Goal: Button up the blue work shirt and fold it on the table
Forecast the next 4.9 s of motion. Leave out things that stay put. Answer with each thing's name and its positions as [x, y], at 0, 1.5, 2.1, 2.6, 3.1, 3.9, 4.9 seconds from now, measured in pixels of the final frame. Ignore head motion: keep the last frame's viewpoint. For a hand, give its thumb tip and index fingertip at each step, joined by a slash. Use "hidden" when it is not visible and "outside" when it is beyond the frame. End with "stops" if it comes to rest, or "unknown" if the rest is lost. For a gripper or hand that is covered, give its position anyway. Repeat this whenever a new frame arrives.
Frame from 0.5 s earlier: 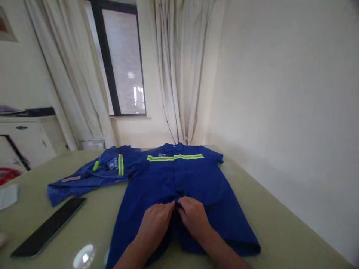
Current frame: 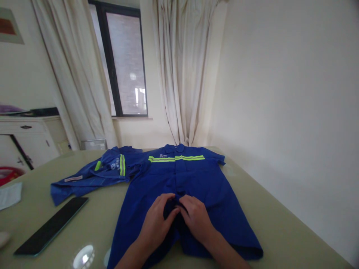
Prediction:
blue short-sleeved work shirt with reflective stripes: [179, 191] [179, 191] [179, 191] [180, 196] [179, 198] [179, 200] [179, 203]
left hand: [175, 207]/[176, 199] [170, 207]/[175, 205] [173, 215]/[181, 217] [177, 216]/[183, 211] [169, 206]/[175, 209] [174, 206]/[177, 210] [176, 234]/[187, 219]
right hand: [179, 205]/[178, 209] [178, 202]/[176, 208] [188, 189]/[192, 198] [181, 199]/[182, 197] [186, 211]/[184, 206] [179, 209]/[178, 210] [186, 201]/[185, 202]

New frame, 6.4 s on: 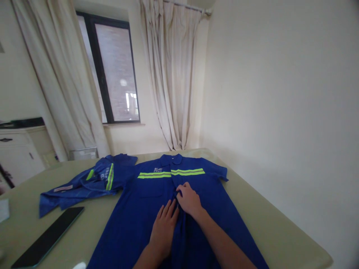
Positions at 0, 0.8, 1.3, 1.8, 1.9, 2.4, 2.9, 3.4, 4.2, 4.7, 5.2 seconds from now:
left hand: [176, 224]/[181, 207] [170, 194]/[171, 197] [171, 192]/[172, 195] [176, 211]/[177, 195] [174, 218]/[177, 202] [170, 193]/[171, 194] [170, 190]/[173, 192] [174, 200]/[176, 190] [171, 180]/[171, 179] [166, 178]/[169, 178] [166, 177]/[169, 178]
right hand: [180, 195]/[176, 193] [176, 198]/[175, 200] [173, 199]/[173, 200] [183, 191]/[178, 187] [178, 190]/[177, 190] [175, 197]/[174, 195] [174, 190]/[177, 196] [181, 188]/[174, 185] [174, 180]/[172, 179] [170, 180]/[170, 182] [170, 179]/[172, 181]

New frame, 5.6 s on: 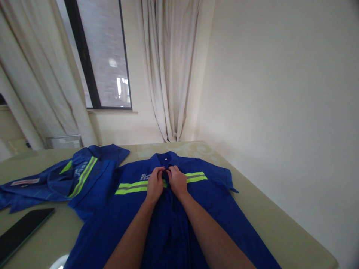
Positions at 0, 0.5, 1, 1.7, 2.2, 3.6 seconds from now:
blue short-sleeved work shirt with reflective stripes: [169, 213] [171, 212] [169, 214] [168, 218] [164, 220] [96, 178]
left hand: [160, 172]/[165, 169] [180, 234]/[185, 203] [180, 209]/[182, 200] [114, 190]/[120, 182] [155, 186]/[157, 187] [173, 213]/[180, 200]
right hand: [169, 170]/[168, 169] [179, 164]/[181, 160] [199, 164]/[198, 155] [208, 174]/[210, 168] [224, 179]/[222, 175] [155, 211]/[149, 206]

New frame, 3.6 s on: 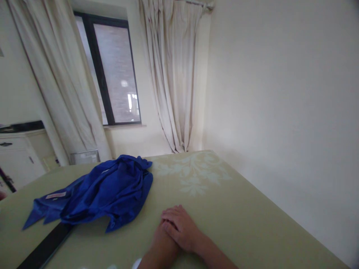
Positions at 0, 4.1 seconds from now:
left hand: [182, 227]/[189, 213] [134, 204]/[140, 198]
right hand: [164, 225]/[159, 220] [187, 196]/[192, 205]

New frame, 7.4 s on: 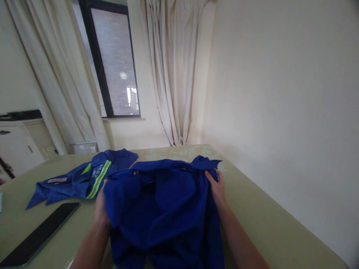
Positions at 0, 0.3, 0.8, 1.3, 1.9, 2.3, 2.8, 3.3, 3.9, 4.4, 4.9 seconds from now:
blue short-sleeved work shirt with reflective stripes: [164, 209] [167, 214] [172, 217] [174, 216] [168, 215] [171, 216] [169, 217] [180, 200] [177, 194] [173, 183] [191, 223]
left hand: [111, 178]/[122, 180] [123, 177]/[136, 177] [139, 200]/[153, 204] [161, 211]/[163, 198] [128, 179]/[129, 173] [140, 184]/[142, 173] [122, 194]/[125, 191] [159, 140]/[166, 135] [156, 178]/[157, 176] [153, 195]/[153, 191] [125, 197]/[132, 205]
right hand: [206, 170]/[210, 168] [202, 177]/[213, 162] [197, 183]/[196, 182] [213, 170]/[209, 174] [203, 173]/[204, 173] [210, 169]/[208, 178] [207, 182]/[207, 184] [211, 123]/[201, 131] [194, 172]/[193, 177] [194, 199]/[192, 204] [252, 205]/[251, 223]

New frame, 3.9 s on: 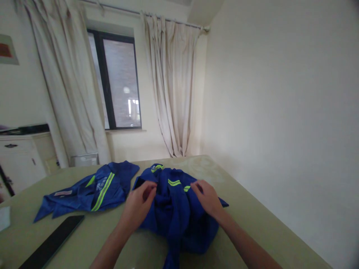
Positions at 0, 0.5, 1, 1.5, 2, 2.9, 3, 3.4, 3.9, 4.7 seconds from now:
blue short-sleeved work shirt with reflective stripes: [177, 205] [173, 195] [189, 233] [185, 226] [173, 228] [183, 219] [183, 218] [181, 219] [182, 213] [179, 221]
left hand: [157, 190]/[158, 188] [154, 207]/[153, 203] [131, 208]/[136, 216] [154, 229]/[160, 217] [144, 241]/[150, 235] [124, 204]/[125, 202] unknown
right hand: [192, 184]/[191, 189] [193, 211]/[191, 216] [245, 215]/[246, 234] [235, 214]/[226, 204] [205, 221]/[201, 211] [199, 192]/[198, 185] [199, 192]/[198, 185] stops

